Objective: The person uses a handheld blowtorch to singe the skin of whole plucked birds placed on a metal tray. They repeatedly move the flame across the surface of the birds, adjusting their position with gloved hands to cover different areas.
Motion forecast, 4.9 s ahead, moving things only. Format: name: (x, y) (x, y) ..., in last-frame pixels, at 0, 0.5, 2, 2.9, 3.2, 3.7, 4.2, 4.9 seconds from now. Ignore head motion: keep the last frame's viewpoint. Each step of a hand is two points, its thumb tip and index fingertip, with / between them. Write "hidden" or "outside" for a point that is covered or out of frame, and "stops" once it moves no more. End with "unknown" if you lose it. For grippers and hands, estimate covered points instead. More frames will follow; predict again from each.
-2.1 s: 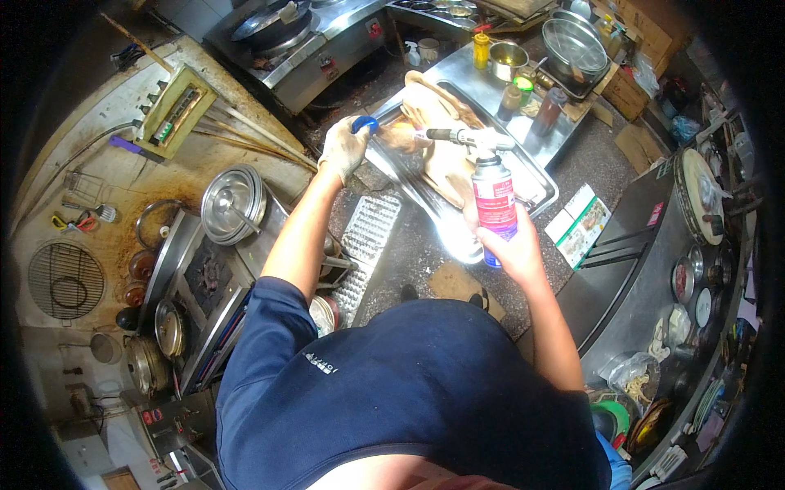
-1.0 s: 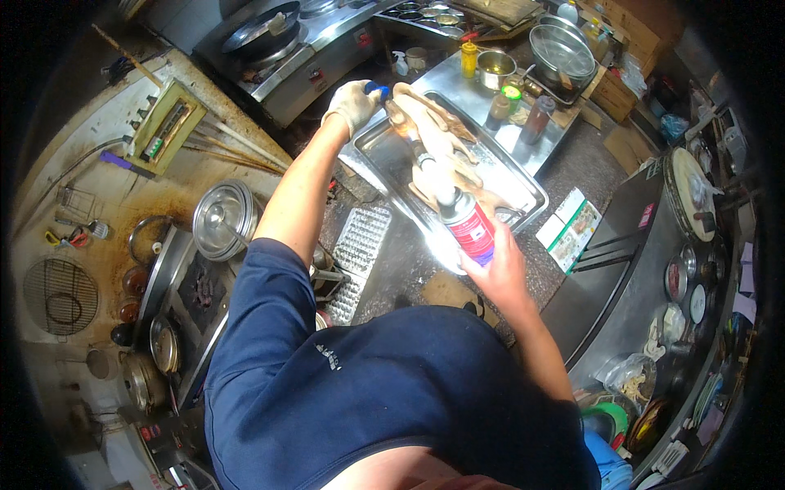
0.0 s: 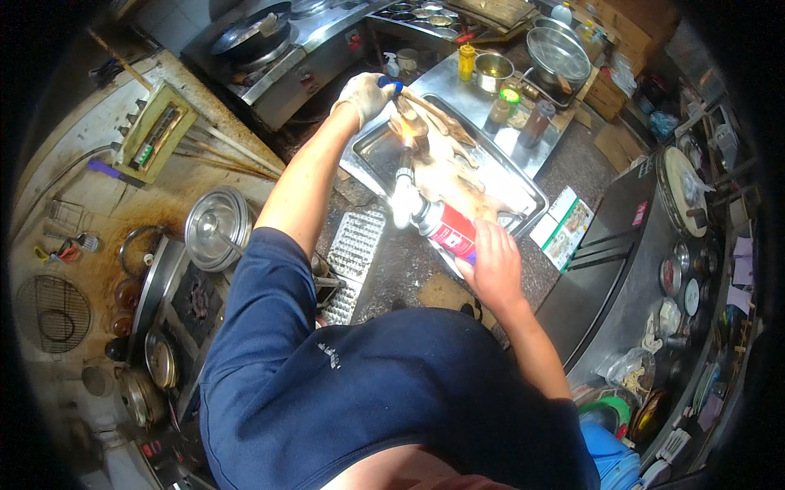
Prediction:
blowtorch with red gas canister: (442, 224) (445, 221) (479, 213) (467, 213) (459, 216) (474, 217) stops
blue cloth: (390, 85) (390, 83) (375, 82) (374, 81) (373, 81) (363, 84) stops
left hand: (396, 86)/(384, 82) (396, 86)/(384, 83) (379, 81)/(368, 83) (378, 81)/(368, 82) (380, 81)/(364, 77) (375, 84)/(351, 78) stops
right hand: (461, 261)/(478, 221) (450, 257)/(477, 219) (478, 244)/(499, 212) (470, 241)/(491, 206) (470, 244)/(489, 210) (470, 248)/(494, 215) (468, 247)/(491, 218) (471, 249)/(491, 221)

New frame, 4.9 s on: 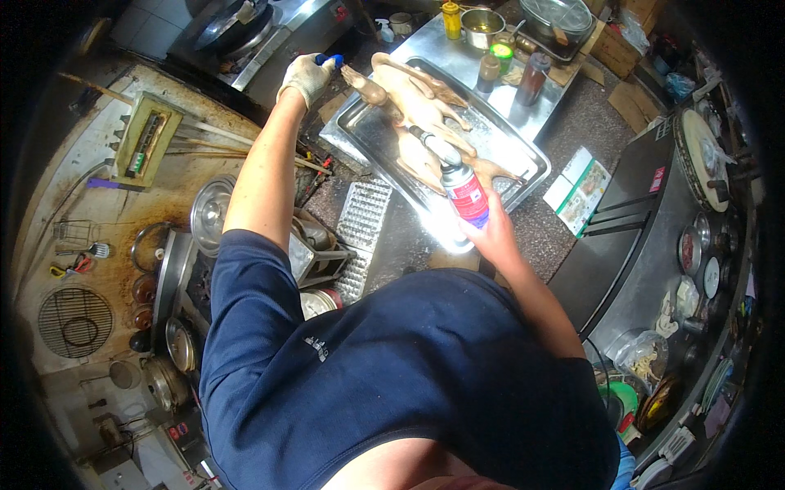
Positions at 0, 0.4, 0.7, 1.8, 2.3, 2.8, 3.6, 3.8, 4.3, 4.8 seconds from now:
blowtorch with red gas canister: (462, 187) (462, 184) (461, 184) (452, 185) (455, 178) (466, 176) (472, 190) (473, 197) (472, 203) (470, 208)
blue cloth: (329, 60) (328, 60) (328, 61) (291, 93) (287, 115) (286, 134) (312, 177) (315, 183) (323, 184) (322, 183)
left hand: (342, 59)/(319, 56) (340, 58)/(318, 59) (340, 57)/(317, 59) (301, 79)/(299, 90) (291, 98)/(294, 109) (290, 119)/(296, 121) (314, 171)/(317, 164) (320, 177)/(321, 171) (327, 177)/(329, 173) (328, 177)/(330, 172)
right hand: (460, 221)/(481, 189) (460, 216)/(480, 187) (458, 214)/(478, 188) (442, 218)/(461, 200) (446, 210)/(463, 197) (457, 205)/(472, 193) (464, 222)/(475, 203) (463, 228)/(476, 206) (470, 238)/(479, 207) (469, 249)/(478, 208)

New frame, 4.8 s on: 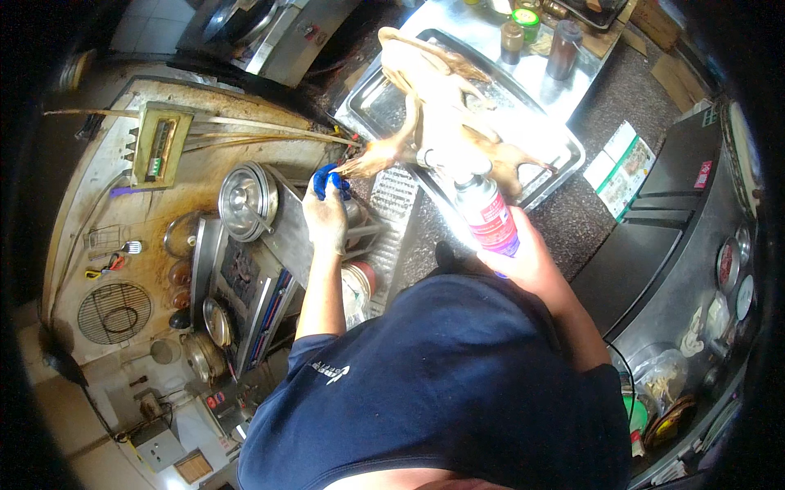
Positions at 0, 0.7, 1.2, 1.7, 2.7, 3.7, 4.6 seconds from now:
blowtorch with red gas canister: (485, 209) (491, 205) (489, 205) (491, 188) (493, 161) (495, 119) (487, 97)
blue cloth: (329, 181) (330, 182) (331, 184) (335, 188) (356, 200) (473, 209) hidden
left hand: (334, 175)/(337, 168) (336, 176)/(339, 169) (338, 177)/(339, 169) (343, 183)/(345, 175) (366, 202)/(364, 189) (477, 210)/(481, 210) (424, 343)/(420, 342)
right hand: (480, 256)/(496, 208) (486, 244)/(498, 209) (485, 244)/(498, 209) (482, 225)/(495, 193) (487, 199)/(500, 174) (498, 154)/(506, 134) (498, 130)/(500, 112)

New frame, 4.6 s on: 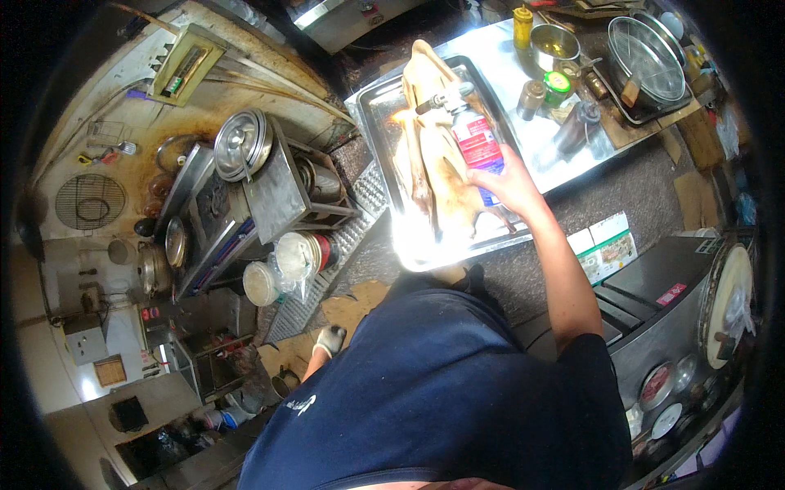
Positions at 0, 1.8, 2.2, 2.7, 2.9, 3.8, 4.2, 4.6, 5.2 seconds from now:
blowtorch with red gas canister: (476, 141) (472, 173) (472, 175) (482, 187) (486, 190) (447, 202) (437, 171) (432, 143) (434, 183)
blue cloth: hidden hidden hidden (383, 221) (428, 225) (439, 234) (460, 227) (470, 226) (464, 222)
whole plucked bird: (434, 145) (434, 145) (434, 145) (434, 145) (434, 145) (436, 135) (442, 132) (446, 131) (436, 127)
left hand: (344, 331)/(342, 329) (330, 273)/(329, 273) (340, 274)/(338, 273) (383, 227)/(387, 226) (431, 210)/(438, 217) (446, 227)/(448, 231) (466, 226)/(467, 234) (470, 220)/(475, 226) (465, 207)/(476, 220)
right hand: (471, 175)/(483, 159) (456, 201)/(475, 186) (457, 208)/(473, 187) (465, 221)/(488, 202) (468, 222)/(490, 206) (440, 238)/(466, 211) (430, 211)/(456, 181) (428, 183)/(455, 154) (428, 226)/(455, 195)

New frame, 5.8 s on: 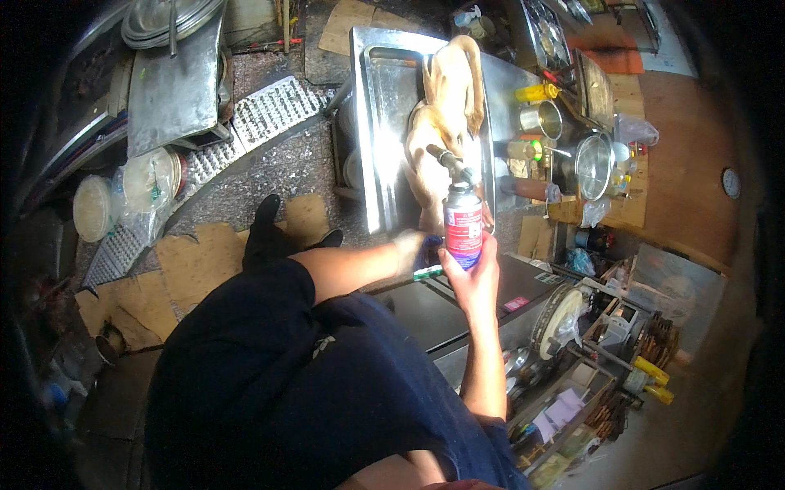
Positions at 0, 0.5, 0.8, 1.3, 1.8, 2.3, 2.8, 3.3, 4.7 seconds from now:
blowtorch with red gas canister: (462, 220) (480, 209) (479, 194) (469, 192) (432, 208) (441, 237) (447, 263) (470, 270) (454, 250)
blue cloth: (429, 249) (449, 266) (456, 273) (458, 274) hidden hidden hidden hidden hidden
left hand: (440, 237)/(446, 239) (464, 252)/(454, 232) (461, 259)/(457, 247) (466, 255)/(471, 241) (460, 251)/(470, 242) (459, 251)/(469, 243) (449, 258)/(459, 248) (473, 253)/(481, 249) (471, 240)/(478, 242)
right hand: (441, 253)/(475, 230) (461, 245)/(490, 226) (465, 232)/(489, 211) (456, 228)/(483, 206) (439, 249)/(465, 216) (449, 276)/(477, 240) (454, 301)/(482, 266) (464, 305)/(495, 275) (472, 289)/(489, 247)

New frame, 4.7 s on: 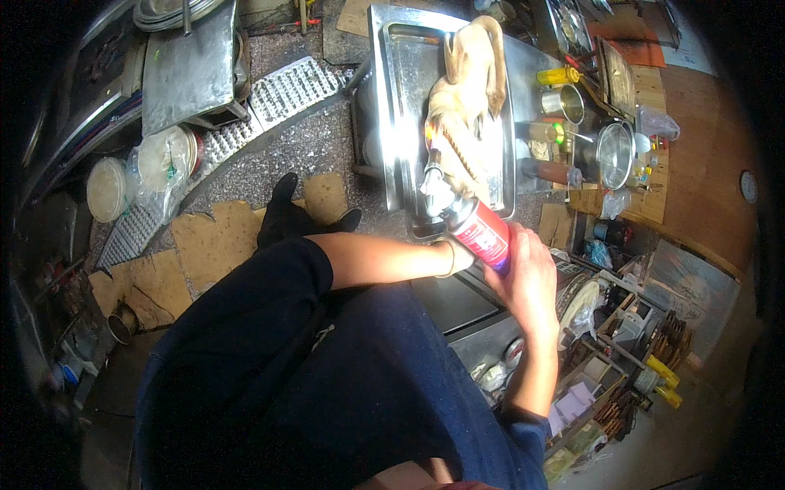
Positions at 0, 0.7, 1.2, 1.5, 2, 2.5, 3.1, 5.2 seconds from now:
blowtorch with red gas canister: (475, 225) (474, 219) (476, 223) (478, 226) (484, 240) (487, 251) (496, 264) (489, 275)
left hand: (491, 218)/(499, 221) (481, 227)/(487, 232) (479, 228)/(485, 233) (480, 225)/(487, 229) (478, 220)/(487, 225) (473, 210)/(487, 216) (465, 198)/(483, 204) (468, 189)/(486, 211)
right hand: (492, 266)/(511, 223) (489, 259)/(512, 215) (492, 264)/(512, 222) (494, 267)/(515, 225) (498, 282)/(521, 240) (500, 290)/(524, 251) (506, 303)/(531, 270) (487, 309)/(518, 280)

